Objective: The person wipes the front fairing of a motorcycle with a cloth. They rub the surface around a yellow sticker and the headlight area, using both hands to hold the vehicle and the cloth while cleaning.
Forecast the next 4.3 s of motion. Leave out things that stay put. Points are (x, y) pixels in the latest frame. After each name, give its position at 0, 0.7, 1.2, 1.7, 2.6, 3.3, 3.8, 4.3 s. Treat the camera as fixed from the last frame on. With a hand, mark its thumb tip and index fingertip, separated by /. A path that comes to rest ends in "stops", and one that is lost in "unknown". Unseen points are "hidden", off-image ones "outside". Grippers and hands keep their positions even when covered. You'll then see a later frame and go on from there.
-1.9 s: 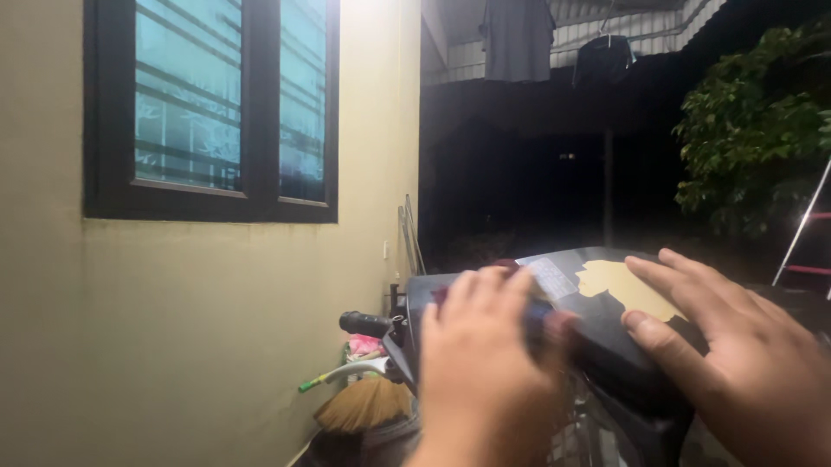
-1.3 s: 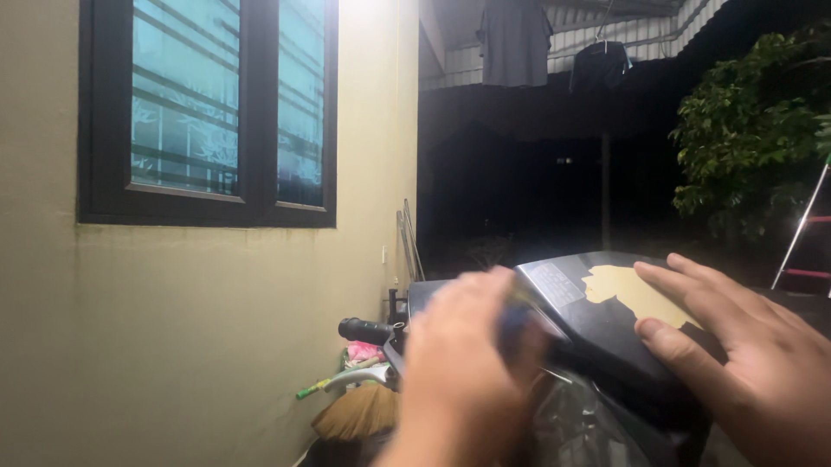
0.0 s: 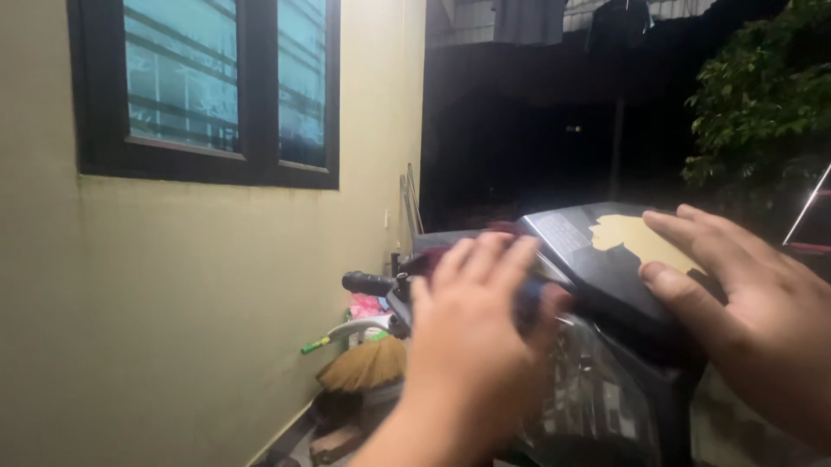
dark multicolored cleaning cloth: (519, 285) (495, 237) (432, 244) (426, 251) (492, 227) (520, 304) (469, 298) (463, 301)
left hand: (561, 290)/(539, 247) (537, 247)/(518, 227) (459, 249)/(452, 238) (449, 250)/(430, 240) (529, 219)/(506, 226) (559, 318)/(554, 267) (499, 288)/(487, 259) (488, 295)/(470, 263)

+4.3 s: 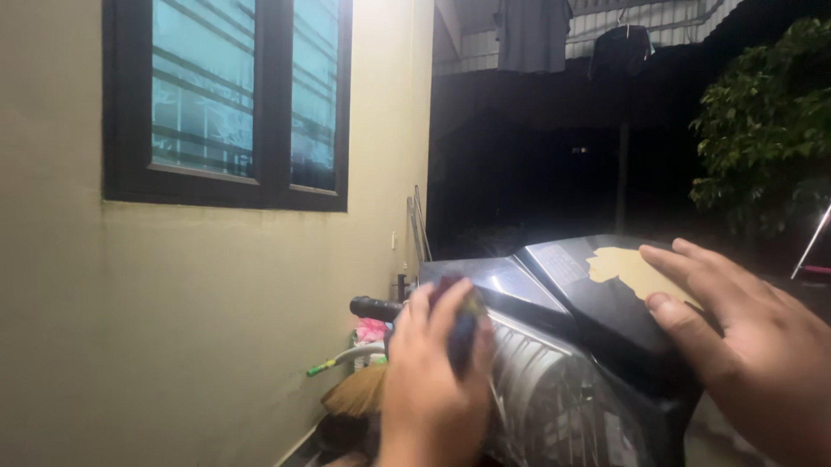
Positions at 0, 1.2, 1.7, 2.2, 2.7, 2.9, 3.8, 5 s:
dark multicolored cleaning cloth: (461, 324) (534, 262) (524, 271) (487, 288) (468, 311) (464, 323) (439, 324) (591, 270)
left hand: (484, 319)/(469, 287) (568, 267)/(549, 238) (556, 282)/(533, 257) (515, 297)/(494, 272) (497, 314)/(467, 278) (488, 325)/(465, 288) (458, 315)/(430, 294) (631, 290)/(586, 250)

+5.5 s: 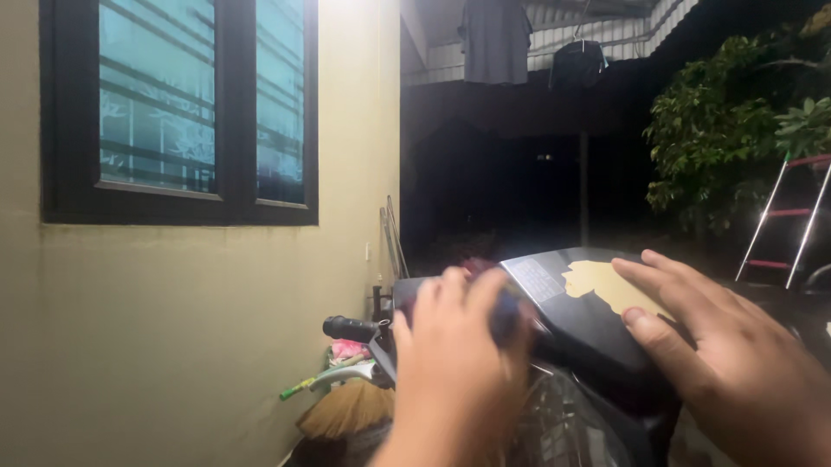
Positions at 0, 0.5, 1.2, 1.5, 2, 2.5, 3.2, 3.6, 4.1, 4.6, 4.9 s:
dark multicolored cleaning cloth: (500, 309) (456, 356) (491, 258) (522, 312) (448, 307) (419, 302) (439, 302) (442, 282) (451, 284) (456, 298) (504, 316)
left hand: (528, 314)/(507, 285) (482, 358)/(466, 311) (522, 260)/(506, 256) (550, 321)/(523, 274) (476, 311)/(467, 275) (442, 309)/(432, 278) (470, 310)/(453, 276) (468, 279)/(452, 261) (476, 281)/(452, 262) (482, 299)/(458, 273) (544, 329)/(529, 271)

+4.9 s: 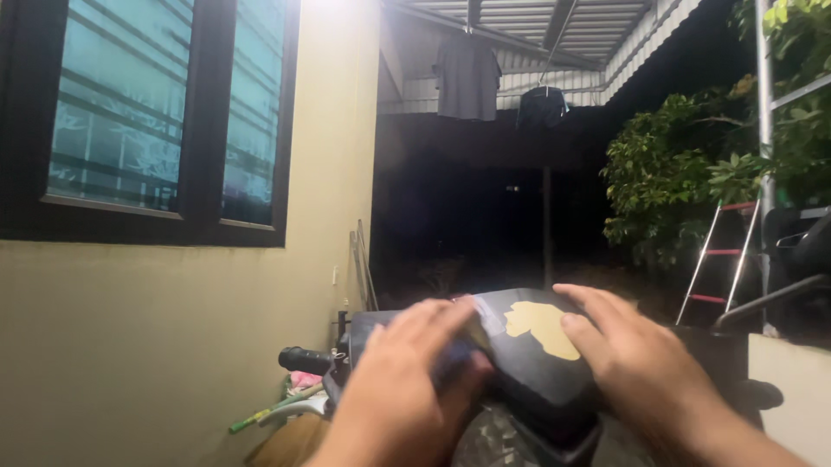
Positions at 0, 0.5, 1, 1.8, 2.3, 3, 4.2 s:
dark multicolored cleaning cloth: (453, 354) (425, 338) (450, 301) (541, 404) (406, 333) (362, 384) (467, 298)
left hand: (488, 367)/(477, 311) (454, 346)/(447, 303) (477, 294)/(442, 282) (585, 438)/(593, 381) (430, 346)/(430, 312) (384, 394)/(358, 352) (492, 301)/(482, 281)
right hand: (574, 325)/(558, 299) (573, 330)/(558, 300) (569, 325)/(557, 298) (601, 327)/(572, 295) (592, 323)/(557, 302) (588, 325)/(558, 306) (579, 324)/(556, 299)

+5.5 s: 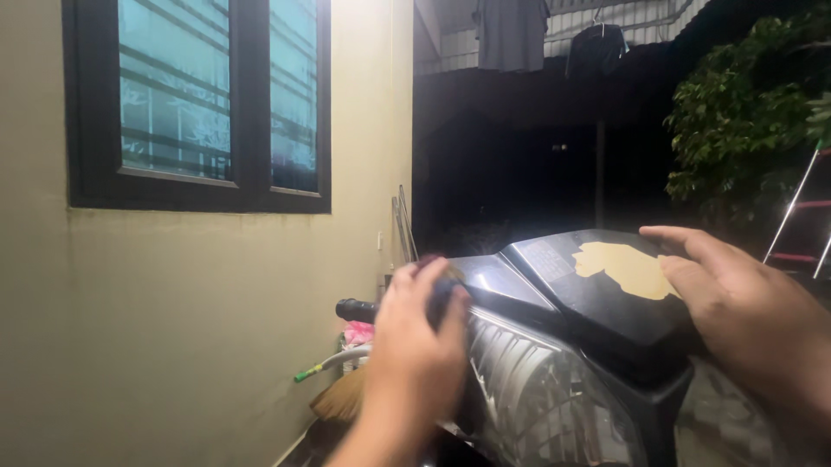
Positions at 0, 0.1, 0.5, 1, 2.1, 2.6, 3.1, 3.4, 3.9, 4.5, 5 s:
dark multicolored cleaning cloth: (440, 292) (420, 275) (433, 277) (464, 257) (405, 329) (409, 392) (443, 331) (416, 266) (508, 243) (424, 271) (461, 285)
left hand: (462, 299)/(448, 270) (439, 275)/(430, 261) (455, 283)/(448, 262) (487, 255)/(479, 248) (424, 332)/(398, 310) (416, 366)/(392, 355) (460, 358)/(447, 304) (430, 263)/(434, 262) (533, 238)/(522, 241) (442, 272)/(436, 262) (483, 281)/(473, 264)

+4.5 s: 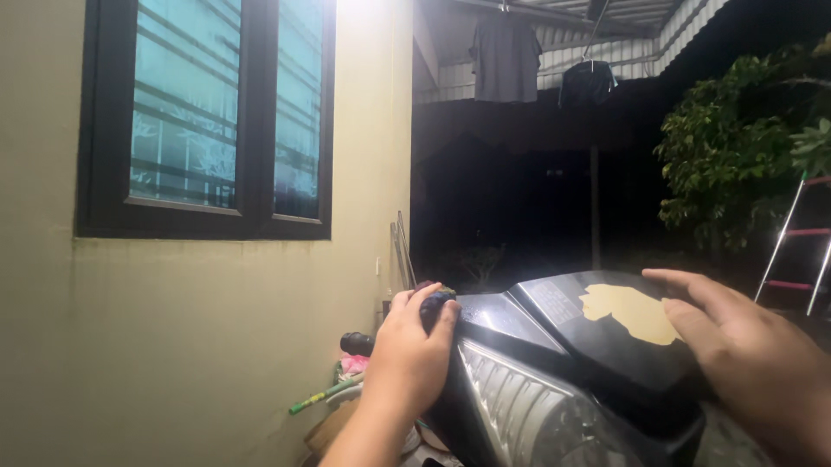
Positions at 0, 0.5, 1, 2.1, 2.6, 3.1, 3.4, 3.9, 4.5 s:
dark multicolored cleaning cloth: (434, 306) (472, 321) (501, 293) (542, 371) (461, 393) (425, 393) (435, 287) (623, 328) (615, 372)
left hand: (452, 308)/(445, 296) (494, 319)/(482, 299) (529, 291)/(518, 291) (583, 418)/(539, 335) (501, 431)/(437, 368) (463, 407)/(419, 366) (451, 286)/(451, 291) (641, 343)/(625, 295) (657, 414)/(614, 318)
right hand: (681, 309)/(648, 283) (688, 314)/(654, 286) (692, 310)/(656, 283) (696, 308)/(661, 284) (697, 312)/(665, 286) (705, 318)/(668, 285) (698, 314)/(662, 282) stops

